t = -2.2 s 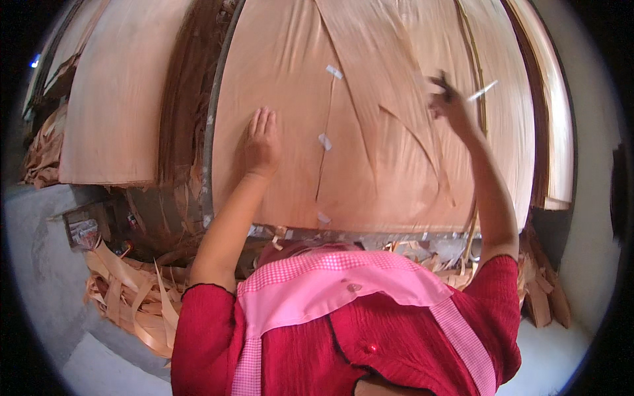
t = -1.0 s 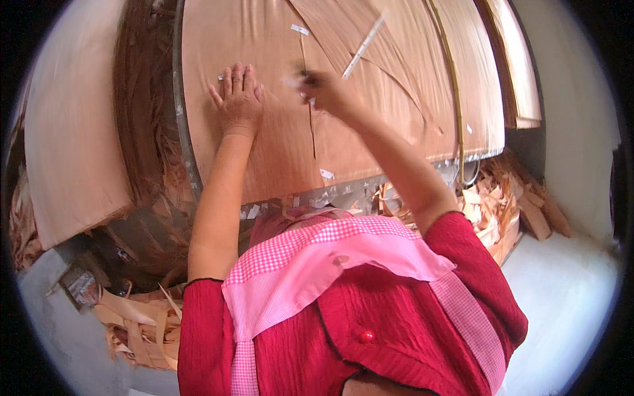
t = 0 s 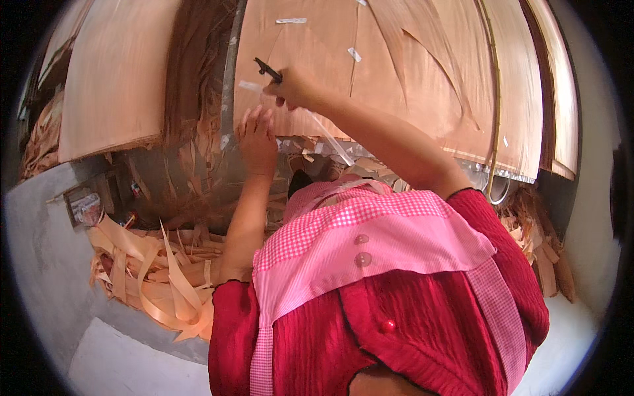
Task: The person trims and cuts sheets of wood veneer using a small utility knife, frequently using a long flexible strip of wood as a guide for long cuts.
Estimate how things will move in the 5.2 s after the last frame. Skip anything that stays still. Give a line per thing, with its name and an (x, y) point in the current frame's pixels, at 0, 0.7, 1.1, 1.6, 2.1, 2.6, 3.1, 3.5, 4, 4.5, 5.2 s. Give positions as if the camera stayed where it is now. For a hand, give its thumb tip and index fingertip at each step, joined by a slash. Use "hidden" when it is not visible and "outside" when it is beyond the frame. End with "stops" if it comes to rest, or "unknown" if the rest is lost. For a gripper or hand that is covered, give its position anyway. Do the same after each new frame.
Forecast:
black utility knife: (269, 71) (261, 99) (359, 108) (366, 115) (368, 110) (429, 140) (429, 127) (428, 129) (410, 125) (406, 126) (403, 133)
large veneer sheet: (386, 64) (386, 64) (386, 64) (386, 64) (386, 64) (386, 64) (396, 80) (398, 79) (403, 74) (403, 80) (403, 80)
long white tape strip: (322, 129) (321, 141) (340, 128) (383, 162) (380, 165) (420, 171) (420, 162) (420, 164) (403, 158) (395, 154) (403, 164)
small veneer scrap: hidden hidden hidden hidden hidden hidden (315, 141) (304, 126) (306, 129) (316, 164) hidden
left hand: (270, 122)/(270, 113) (257, 133)/(252, 113) (266, 139)/(256, 119) (314, 94)/(316, 77) (344, 98)/(327, 72) (254, 98)/(223, 94) (209, 98)/(215, 93) (318, 123)/(308, 112) (309, 135)/(307, 127) (305, 200)/(307, 198) (343, 109)/(338, 85)
right hand: (271, 93)/(280, 98) (275, 120)/(285, 120) (358, 127)/(363, 131) (365, 132)/(371, 133) (365, 130)/(374, 135) (415, 138)/(408, 139) (414, 127)/(409, 127) (417, 124)/(409, 126) (400, 117)/(394, 120) (396, 115)/(390, 117) (389, 133)/(384, 134)

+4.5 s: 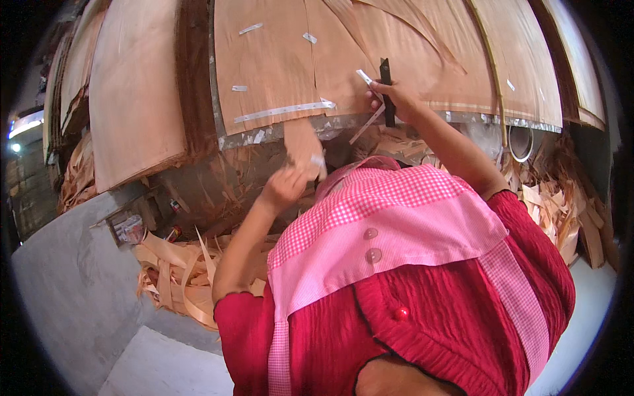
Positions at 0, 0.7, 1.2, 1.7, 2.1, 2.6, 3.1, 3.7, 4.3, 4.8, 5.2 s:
black utility knife: (387, 91) (381, 98) (402, 70) (439, 42) (444, 24) (445, 50) (388, 99) (348, 113) (352, 115) (312, 70) (310, 86)
long forked veneer piece: (371, 10) (371, 10) (371, 10) outside outside outside outside (270, 3) (254, 11) (225, 16) (225, 16)
long white tape strip: (372, 119) (375, 125) (408, 120) (440, 92) stops
left hand: (302, 182)/(302, 180) (320, 90)/(309, 70) (320, 95)/(306, 71) (340, 130)/(332, 95) (315, 37)/(320, 42) outside (264, 1)/outside (315, 65)/(320, 47) (309, 68)/(317, 55) (301, 44)/(314, 36) (309, 53)/(319, 43)
right hand: (374, 83)/(369, 87) (366, 101)/(363, 104) (389, 83)/(394, 88) (439, 44)/(443, 45) (426, 25)/(427, 31) (423, 43)/(430, 57) (369, 94)/(372, 103) (336, 124)/(340, 126) (351, 122)/(357, 121) (309, 83)/(319, 70) (311, 100)/(317, 88)

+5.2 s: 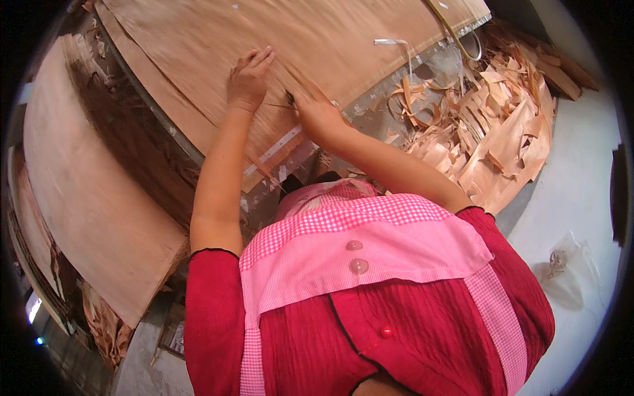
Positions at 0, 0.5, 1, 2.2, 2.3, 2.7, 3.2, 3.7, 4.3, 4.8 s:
black utility knife: (291, 99) (365, 146) (279, 75) (250, 67) (225, 96) (370, 23) (391, 48) (291, 56) (291, 59) (314, 77)
long forked veneer piece: (203, 59) (203, 59) (203, 59) (202, 53) (169, 76) (174, 127) (174, 127) (174, 127) hidden hidden
long white tape strip: (404, 43) (404, 43) (404, 43) (404, 43) (404, 43) (394, 45) (412, 70) (300, 69) (315, 68) (322, 100)
narrow veneer offcut: hidden (335, 119) (354, 136) stops
left hand: (268, 69)/(271, 55) (293, 85)/(269, 47) (296, 84)/(266, 45) (315, 98)/(315, 86) (314, 99)/(312, 89) (290, 98)/(284, 85) (292, 97)/(281, 82) (294, 96)/(283, 85) (297, 91)/(285, 73) (313, 117)/(287, 111)
right hand: (301, 112)/(298, 97) (372, 158)/(362, 132) (284, 74)/(273, 64) (251, 87)/(258, 82) (233, 117)/(229, 113) (376, 39)/(381, 32) (395, 57)/(396, 57) (285, 72)/(294, 70) (310, 67)/(318, 67) (320, 96)/(323, 102)

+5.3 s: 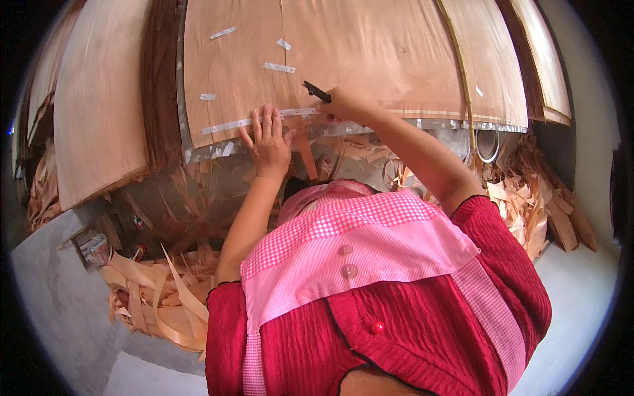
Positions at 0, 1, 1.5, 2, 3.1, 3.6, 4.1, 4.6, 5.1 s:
black utility knife: (318, 92) (379, 124) (327, 126) (337, 124) (332, 117) (351, 90) (342, 76) (326, 54) (362, 56)
large veneer sheet: (352, 54) (352, 54) (352, 54) (352, 54) (352, 54) (360, 46) (372, 44) (370, 1) outside
long white tape strip: (309, 112) hidden hidden hidden hidden (379, 133) stops
narrow veneer offcut: (307, 156) (307, 156) (307, 156) (307, 156) (250, 180) hidden hidden hidden hidden
jagged veneer scrap: hidden hidden hidden hidden hidden hidden (236, 62) (223, 48) (240, 56)
left hand: (293, 130)/(274, 111) (318, 143)/(307, 103) (290, 141)/(278, 102) (304, 135)/(286, 95) (240, 156)/(239, 146) (209, 134)/(192, 136) (200, 47)/(185, 29) (218, 42)/(197, 33) (241, 7)/(244, 9)
right hand: (320, 111)/(329, 115) (368, 123)/(365, 129) (340, 144)/(334, 123) (351, 138)/(339, 116) (337, 127)/(327, 112) (363, 96)/(355, 89) (297, 92)/(287, 64) (323, 69)/(319, 44) (350, 65)/(348, 49)

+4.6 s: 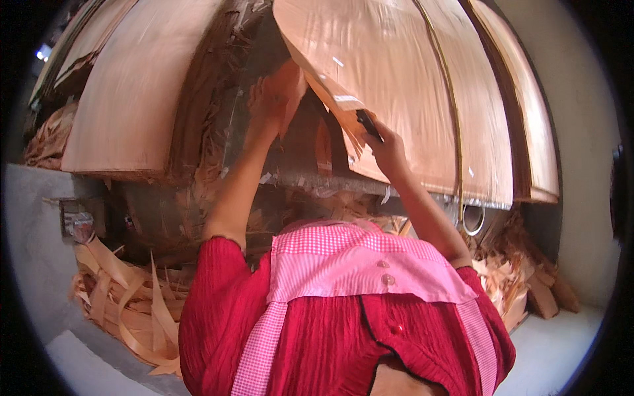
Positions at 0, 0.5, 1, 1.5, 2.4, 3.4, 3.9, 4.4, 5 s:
black utility knife: (369, 125) (390, 132) (380, 134) (377, 138) (418, 216) (399, 212) (394, 218) (399, 206) (311, 90)
large veneer sheet: (401, 89) (399, 69) (400, 75) (404, 86) (375, 121) stops
long white tape strip: (386, 195) (386, 195) (386, 195) (386, 195) (386, 195) (389, 194) (389, 196) (385, 197) (292, 81)
jagged veneer scrap: (289, 94) (291, 106) (285, 96) (258, 101) hidden hidden hidden hidden hidden
left hand: (287, 88)/(273, 73) (306, 65)/(306, 68) (299, 63)/(297, 66) (300, 65)/(297, 68) (281, 92)/(279, 73) (286, 98)/(284, 82) (319, 154)/(325, 142) (284, 92)/(283, 81) (285, 88)/(286, 77)
right hand: (364, 135)/(365, 116) (380, 137)/(380, 125) (371, 140)/(371, 130) (368, 145)/(368, 135) (405, 213)/(403, 212) (391, 202)/(390, 206) (390, 207)/(390, 205) (387, 204)/(389, 209) (298, 87)/(298, 93)

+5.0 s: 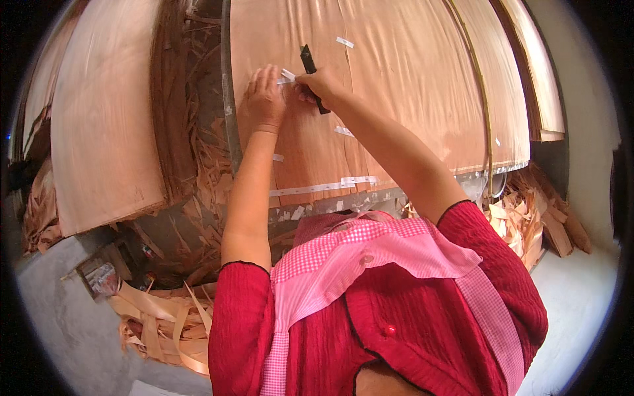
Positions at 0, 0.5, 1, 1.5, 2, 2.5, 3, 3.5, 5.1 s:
black utility knife: (314, 78) (363, 61) (373, 159) (371, 158) (368, 158) (367, 158) (367, 158) (383, 140) (513, 213)
long white tape strip: (288, 75) (336, 58) (354, 149) (350, 148) (347, 148) (346, 148) (347, 149) (366, 125) (514, 202)
short white tape piece: (344, 131) (344, 131) (344, 131) (348, 131) (355, 141) (366, 124) (351, 129) (346, 127) hidden
left hand: (280, 84)/(275, 70) (278, 86)/(279, 70) (331, 131)/(329, 127) (329, 130)/(326, 127) (335, 143)/(331, 141) (348, 128)/(347, 131) (341, 126)/(329, 129) (328, 125)/(318, 128) (475, 126)/(477, 111)
right hand: (295, 78)/(298, 86) (345, 62)/(345, 67) (361, 154)/(355, 154) (357, 152)/(352, 154) (355, 152)/(349, 152) (355, 152)/(348, 154) (355, 152)/(348, 153) (371, 128)/(366, 134) (513, 204)/(511, 203)

